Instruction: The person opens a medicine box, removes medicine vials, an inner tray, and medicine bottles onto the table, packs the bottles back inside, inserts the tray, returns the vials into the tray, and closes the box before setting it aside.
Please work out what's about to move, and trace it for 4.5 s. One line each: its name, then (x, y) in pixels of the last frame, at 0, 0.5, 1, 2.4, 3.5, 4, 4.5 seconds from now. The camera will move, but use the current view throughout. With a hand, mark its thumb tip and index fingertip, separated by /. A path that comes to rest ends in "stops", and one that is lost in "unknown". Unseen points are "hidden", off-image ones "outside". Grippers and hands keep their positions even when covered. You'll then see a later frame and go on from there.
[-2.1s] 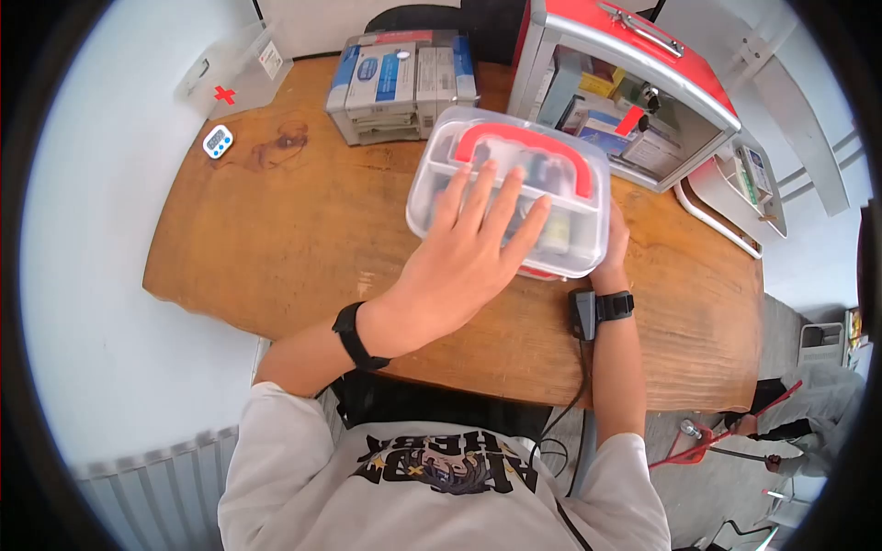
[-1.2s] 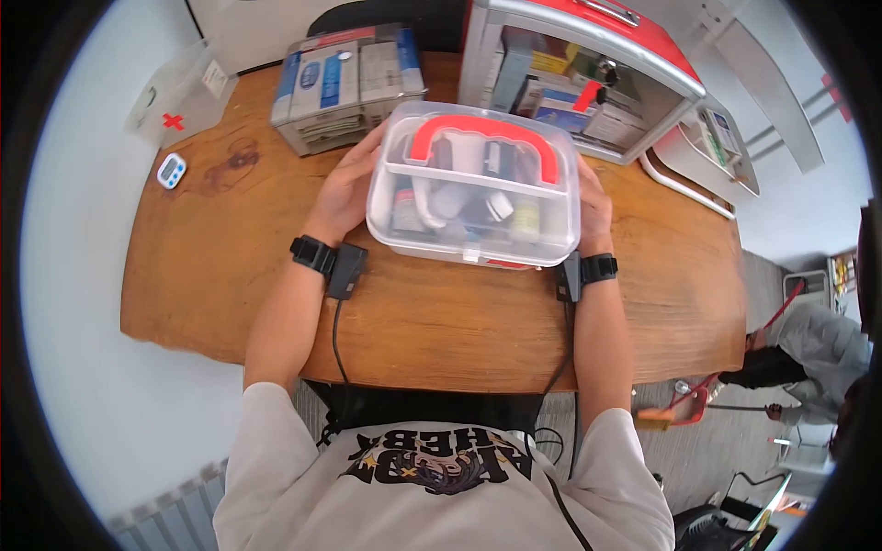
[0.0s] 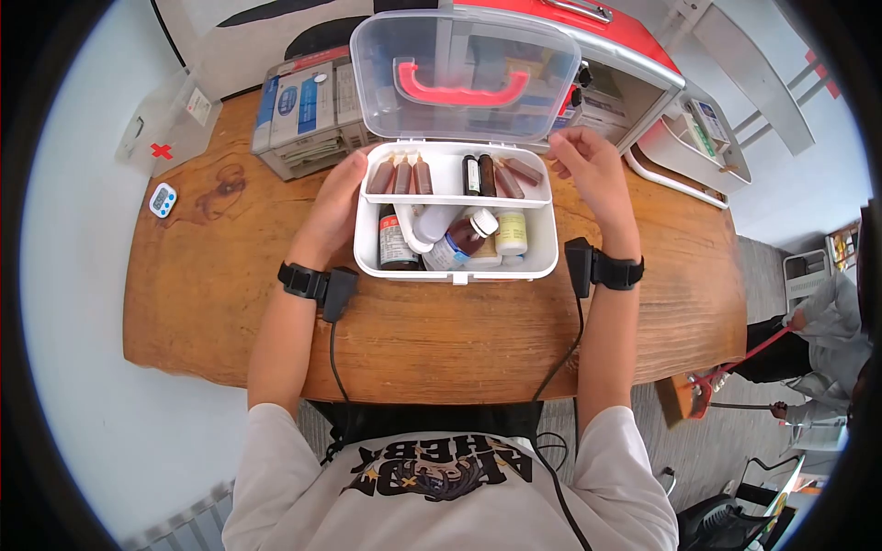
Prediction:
small brown dropper vial: (382, 175) (389, 176) (389, 164) hidden (315, 187) stops
small brown dropper vial: (402, 176) (402, 176) (402, 176) (419, 167) (290, 193) (290, 199) (290, 211)
small brown dropper vial: (423, 176) (423, 176) (423, 176) (423, 176) (423, 176) (436, 183) (271, 149)
small brown dropper vial: (524, 171) (523, 169) (588, 163) hidden hidden hidden (577, 177)
small brown dropper vial: (507, 180) (507, 180) (507, 180) (518, 157) hidden hidden (597, 185)
small black vial: (487, 175) (487, 175) (487, 175) (487, 175) (487, 175) (539, 143) (627, 193)
left hand: (359, 148)/(394, 148) (386, 169)/(381, 159) (395, 174)/(385, 161) (417, 172)/(401, 151) (282, 182)/(268, 171) (442, 172)/(423, 153) (286, 153)/(277, 141)
right hand: (555, 134)/(548, 144) (524, 180)/(531, 163) (583, 167)/(592, 166) (521, 176)/(518, 159) (564, 173)/(570, 160) (539, 161)/(537, 125) (624, 193)/(631, 183)

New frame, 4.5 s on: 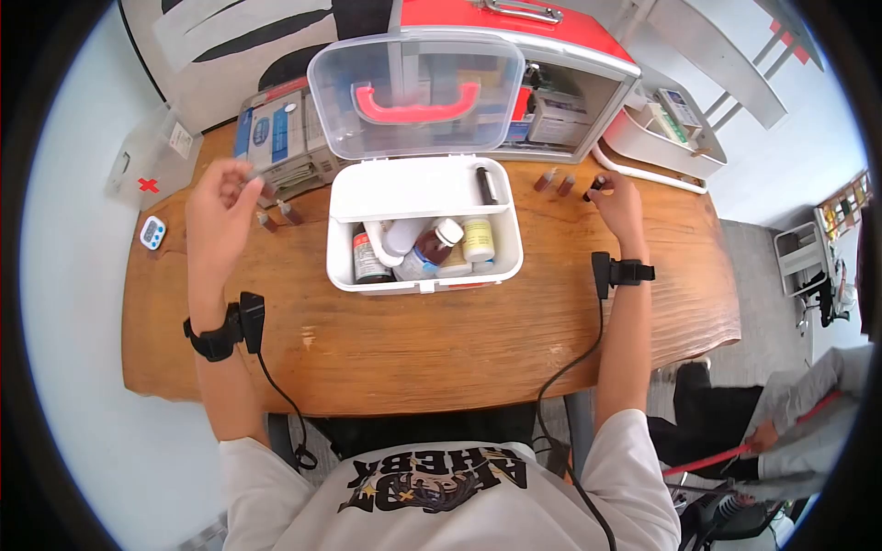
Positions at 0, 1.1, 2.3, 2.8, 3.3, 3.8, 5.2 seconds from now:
white inner tray: (420, 187) (420, 187) (424, 187) (462, 261) (434, 328) stops
small brown dropper vial: (245, 179) hidden hidden (252, 225) stops
small black vial with green label: (485, 186) (462, 169) (613, 208) (613, 206) (613, 206) (613, 206) hidden
white oblong case with gray strap: (380, 245) (380, 245) (380, 245) (380, 245) (380, 245) (381, 240) (263, 271)
left hand: (258, 182)/(250, 172) (365, 213)/(356, 193) (359, 219)/(354, 214) (348, 325)/(348, 324) (384, 370)/(384, 362) (366, 228)/(389, 207) (255, 287)/(243, 263)
right hand: (593, 189)/(601, 179) (462, 175)/(458, 147) (607, 216)/(621, 205) (626, 210)/(638, 200) (518, 220)/(512, 197) (488, 265)/(461, 218) (497, 224)/(488, 194)

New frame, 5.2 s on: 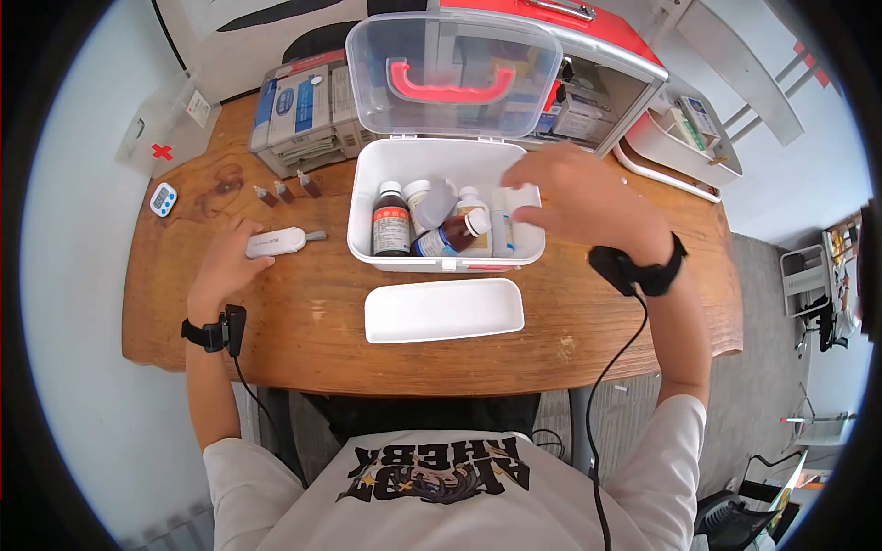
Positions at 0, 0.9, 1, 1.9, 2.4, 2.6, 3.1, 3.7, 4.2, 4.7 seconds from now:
white oblong case with gray strap: (276, 242) hidden hidden (254, 225) stops
gray digital thermometer: (436, 204) (437, 222) (438, 223) (209, 224) (231, 211) stops
brown bottle with blue label: (451, 236) (605, 211) (603, 214) hidden hidden hidden (607, 212) stops
flat white bottle with tan label: (473, 226) (473, 226) (473, 226) (473, 226) (473, 233) (473, 238) (538, 175) (576, 221) stops
dark bottle with red and white label: (390, 220) (390, 220) (390, 220) (390, 220) (390, 220) (390, 220) (390, 220) (406, 232) (404, 231) (262, 225)
left hand: (266, 257)/(256, 232) (446, 213)/(446, 202) (440, 213)/(445, 207) (219, 231)/(201, 205) (232, 227)/(220, 187) (238, 227)/(232, 191) (379, 205)/(367, 191) (423, 214)/(404, 198) (419, 207)/(419, 180) (256, 244)/(248, 192)
right hand: (521, 210)/(514, 179) (615, 213)/(614, 195) (611, 214)/(612, 197) (495, 187)/(479, 179) (495, 209)/(470, 207) (492, 211)/(479, 207) (589, 185)/(578, 150) (585, 222)/(585, 194) (553, 189)/(555, 169) (496, 197)/(479, 194)

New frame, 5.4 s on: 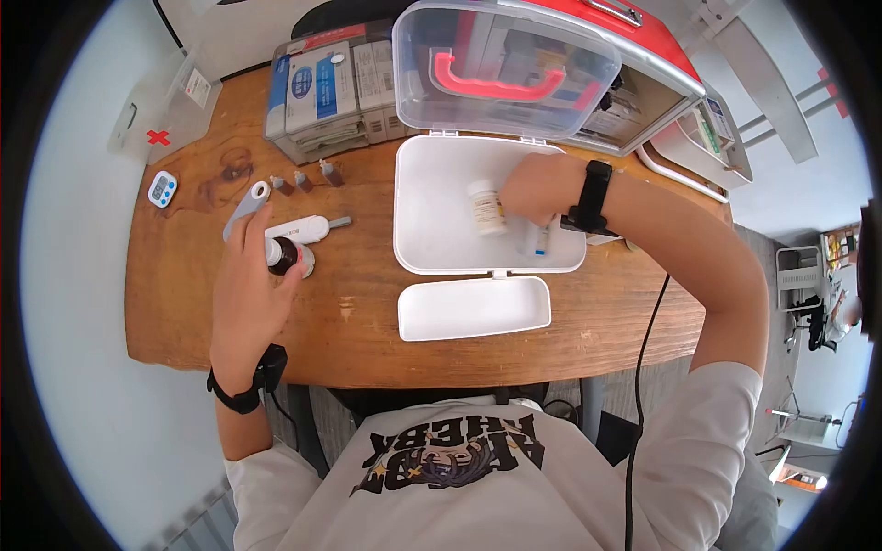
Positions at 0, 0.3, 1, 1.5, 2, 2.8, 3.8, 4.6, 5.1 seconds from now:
dark bottle with red and white label: (287, 256) (285, 256) (282, 255) (279, 254) (279, 254) (279, 254) (279, 254) (274, 238) (454, 197)
small white spray bottle with blue label: (539, 237) (540, 242) (665, 270) (649, 272) (644, 271) (555, 223) (545, 227) stops
white pill bottle with yellow label: (487, 208) (487, 208) (485, 219) (364, 205) (342, 266) (338, 264) (537, 203) (515, 227) (515, 227)
left hand: (292, 265)/(271, 211) (426, 215)/(433, 165) (501, 210)/(483, 205) (382, 231)/(341, 164) (359, 281)/(316, 242) (350, 275)/(312, 238) (331, 295)/(303, 282) (275, 246)/(228, 220) (455, 207)/(459, 163)
right hand: (546, 212)/(536, 207) (548, 213)/(545, 208) (675, 273)/(679, 259) (655, 269)/(669, 243) (650, 273)/(666, 255) (562, 201)/(566, 183) (539, 222)/(559, 189) (640, 216)/(644, 210) (611, 228)/(623, 204)

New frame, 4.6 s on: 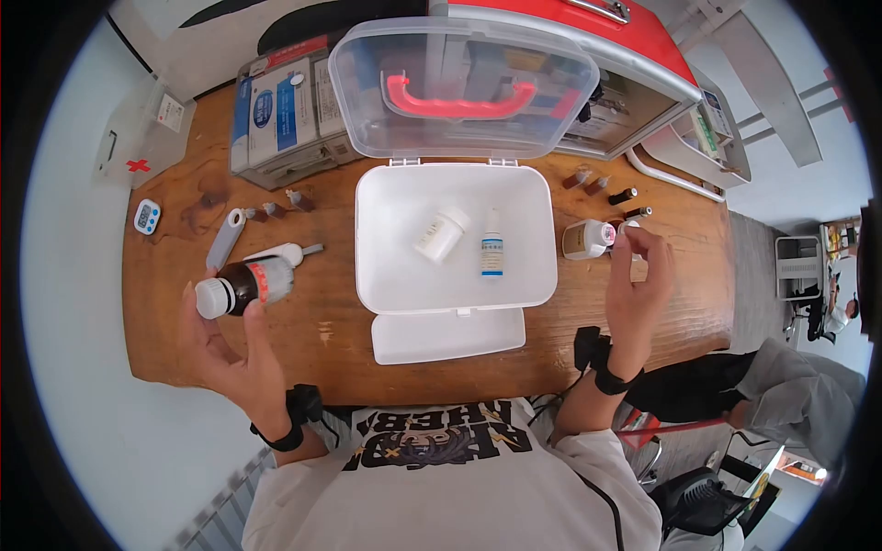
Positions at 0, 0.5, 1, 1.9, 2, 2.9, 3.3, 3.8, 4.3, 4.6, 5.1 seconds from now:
white oblong case with gray strap: (277, 258) (277, 258) (277, 258) (273, 263) (276, 260) (332, 283) (415, 253) (418, 248) (383, 262) (391, 260) (433, 262)
yellow-green pill bottle: (635, 250) (635, 250) (635, 250) (635, 250) (635, 250) (654, 246) (581, 240) (517, 253) stops
brown bottle with blue label: (622, 236) (622, 236) (622, 236) (622, 236) (622, 236) (622, 236) (620, 239) (617, 244) (617, 210) (488, 261) (472, 260)
flat white bottle with tan label: (587, 240) (585, 240) (609, 234) (392, 267) (407, 262) stops
dark bottle with red and white label: (244, 287) (422, 225) (442, 255) stops
left hand: (245, 297)/(199, 277) (418, 241)/(421, 193) (388, 294)/(401, 278) (262, 284)/(276, 257) (269, 288)/(275, 259) (333, 290)/(303, 202) (418, 265)/(433, 197) (418, 262)/(432, 198) (384, 267)/(387, 197) (388, 272)/(396, 204) (436, 258)/(437, 190)
right hand: (618, 243)/(623, 237) (589, 249)/(603, 222) (645, 235)/(664, 219) (408, 227)/(404, 206) (427, 222)/(411, 198) (645, 245)/(658, 232) (586, 236)/(601, 222) (618, 220)/(627, 206) (637, 230)/(656, 200) (504, 238)/(491, 215) (556, 242)/(556, 230)

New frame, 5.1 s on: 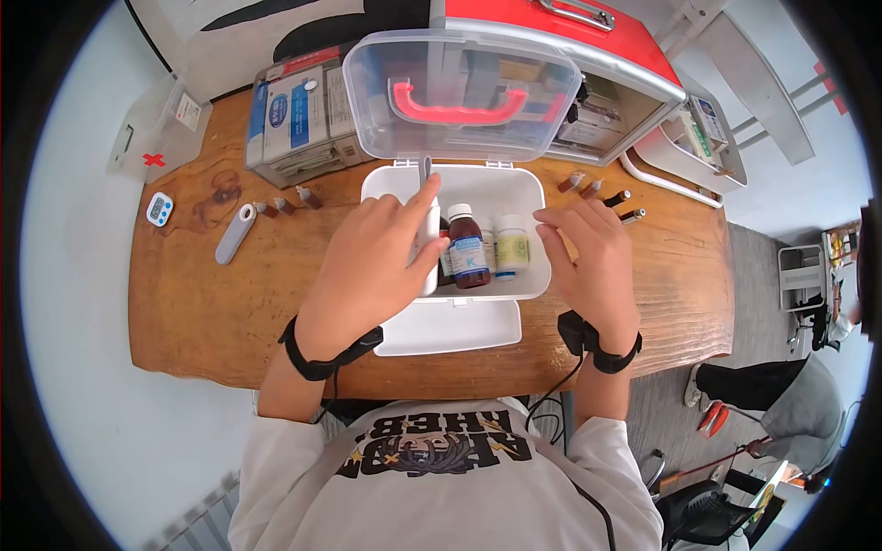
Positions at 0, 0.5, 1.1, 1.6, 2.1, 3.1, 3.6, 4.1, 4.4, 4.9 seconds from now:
white inner tray: (448, 328) (448, 328) (448, 328) (448, 328) (443, 330) (455, 198) stops
gray digital thermometer: (236, 234) (247, 225) (243, 235) (397, 239) (387, 255) stops
left hand: (433, 243)/(435, 181) (259, 228)/(257, 201) (248, 254)/(238, 238) (420, 268)/(393, 254) (377, 335)/(357, 344) (373, 182)/(351, 205) (376, 178)/(367, 196) (342, 185)/(346, 205) (219, 226)/(214, 221) (260, 206)/(255, 197)
right hand: (545, 230)/(545, 218) (605, 227)/(605, 220) (614, 237)/(615, 230) (578, 251)/(580, 248) (510, 325)/(519, 310) (539, 197)/(543, 188) (534, 179)/(530, 187) (579, 187)/(571, 197) (660, 226)/(668, 224) (643, 210)/(647, 207)

